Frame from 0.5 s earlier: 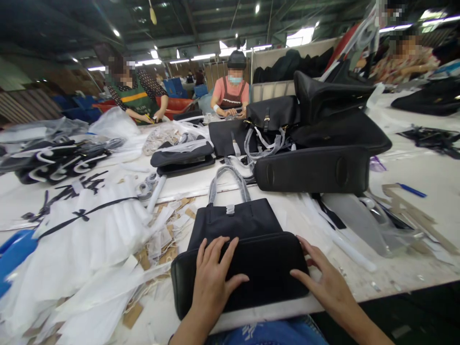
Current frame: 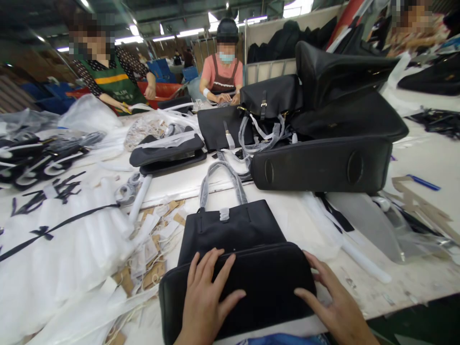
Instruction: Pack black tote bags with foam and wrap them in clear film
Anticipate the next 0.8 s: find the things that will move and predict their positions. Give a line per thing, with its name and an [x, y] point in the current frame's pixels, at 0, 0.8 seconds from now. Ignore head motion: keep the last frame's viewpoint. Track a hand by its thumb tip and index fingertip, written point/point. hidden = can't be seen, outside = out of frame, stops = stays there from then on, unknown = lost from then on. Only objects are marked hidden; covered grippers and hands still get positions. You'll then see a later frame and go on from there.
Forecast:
left hand: [237, 285]/[234, 256] [234, 269]/[234, 247]
right hand: [300, 282]/[304, 254] [311, 266]/[297, 261]

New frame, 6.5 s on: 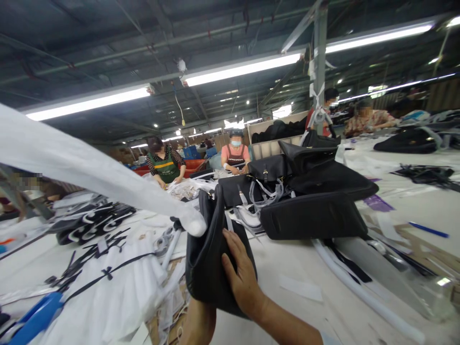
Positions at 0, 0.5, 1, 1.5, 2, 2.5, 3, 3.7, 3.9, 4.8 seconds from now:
black tote bag: [216, 254] [252, 257] [258, 304] [249, 305] [256, 306] [258, 306] [258, 307] stops
long clear film strip: [101, 177] [359, 187] [364, 272] [364, 272] [359, 271] [343, 257] [333, 251] [324, 244] [307, 236] [300, 238]

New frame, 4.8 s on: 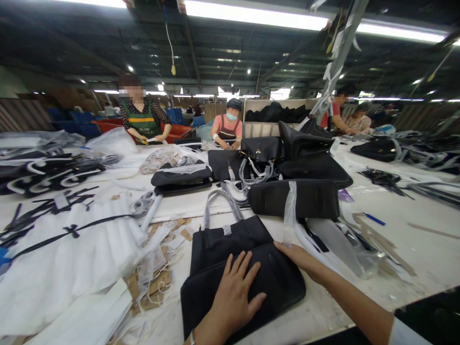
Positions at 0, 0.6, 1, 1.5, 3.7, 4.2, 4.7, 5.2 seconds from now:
black tote bag: [239, 270] [239, 273] [239, 274] [238, 267] [242, 247] [225, 228] [224, 226] [224, 240]
long clear film strip: [290, 216] [291, 215] [290, 201] stops
left hand: [263, 296]/[262, 264] [263, 296]/[261, 264] [261, 295]/[260, 263] [256, 316]/[253, 273] [241, 291]/[246, 248] [225, 222]/[226, 223] [221, 216]/[224, 215] [229, 223]/[219, 226]
right hand: [275, 241]/[271, 249] [278, 242]/[271, 250] [280, 320]/[265, 271] [284, 286]/[257, 263] unknown

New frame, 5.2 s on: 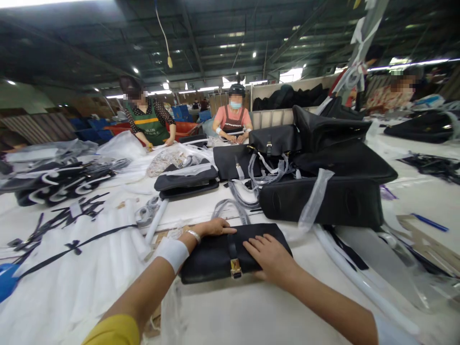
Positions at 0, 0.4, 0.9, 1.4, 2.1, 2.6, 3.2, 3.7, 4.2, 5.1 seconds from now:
black tote bag: [234, 252] [238, 257] [242, 260] [242, 260] [242, 259] [243, 259] [246, 257] [241, 256] [236, 255] [241, 263]
long clear film strip: [314, 203] [314, 203] [314, 203] [161, 256] [152, 265] [163, 249] [153, 263] [142, 261] [122, 268] [361, 258]
left hand: [239, 232]/[228, 234] [202, 229]/[203, 227] [188, 291]/[192, 297] [170, 288]/[167, 265] [171, 279]/[161, 265] [165, 254]/[167, 260] [120, 256]/[126, 257] [121, 261]/[124, 247] [106, 268]/[108, 270] [170, 270]/[166, 241]
right hand: [256, 269]/[242, 242] [261, 281]/[242, 253] [260, 279]/[242, 256] [261, 278]/[242, 257] [264, 277]/[243, 257] [263, 276]/[243, 258] [263, 273]/[244, 258] unknown

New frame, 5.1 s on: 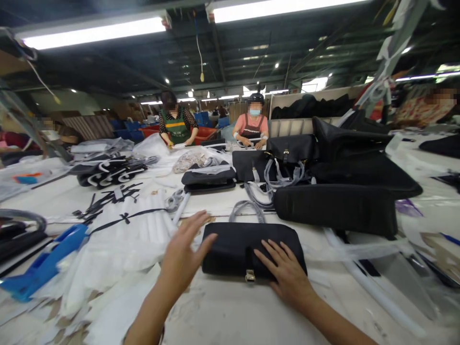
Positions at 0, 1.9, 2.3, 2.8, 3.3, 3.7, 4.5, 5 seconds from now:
black tote bag: [253, 250] [256, 254] [255, 254] [260, 253] [265, 286] [255, 295] [282, 275] [282, 259]
white folded foam piece: hidden outside [248, 224] [248, 241] outside outside [300, 236] [354, 263]
left hand: [203, 235]/[201, 214] outside [260, 231]/[259, 225] [257, 241]/[250, 236] [248, 344]/[258, 329] outside [308, 235]/[308, 235] [318, 279]/[318, 267]
right hand: [272, 275]/[255, 250] [270, 278]/[257, 257] [272, 278]/[257, 256] [282, 297]/[269, 273] [319, 311]/[306, 304] outside [329, 261]/[306, 258] [367, 267]/[360, 255]

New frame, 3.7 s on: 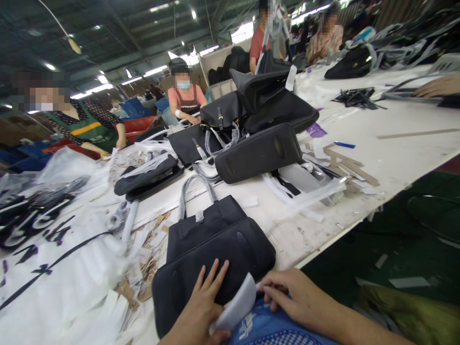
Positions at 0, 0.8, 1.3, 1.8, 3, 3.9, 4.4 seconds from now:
black tote bag: [212, 261] [217, 237] [219, 223] [224, 226] [220, 225] [217, 225] [219, 234]
white folded foam piece: [236, 307] [230, 195] [276, 195] hidden [241, 206] [243, 214] [257, 224]
left hand: [226, 338]/[224, 329] [232, 192]/[239, 190] [251, 221]/[254, 211] [248, 236]/[248, 219] [249, 228]/[245, 222] [250, 232]/[242, 222] [247, 231]/[242, 221]
right hand: [262, 287]/[257, 293] [252, 205]/[240, 211] [281, 194]/[281, 185] unknown

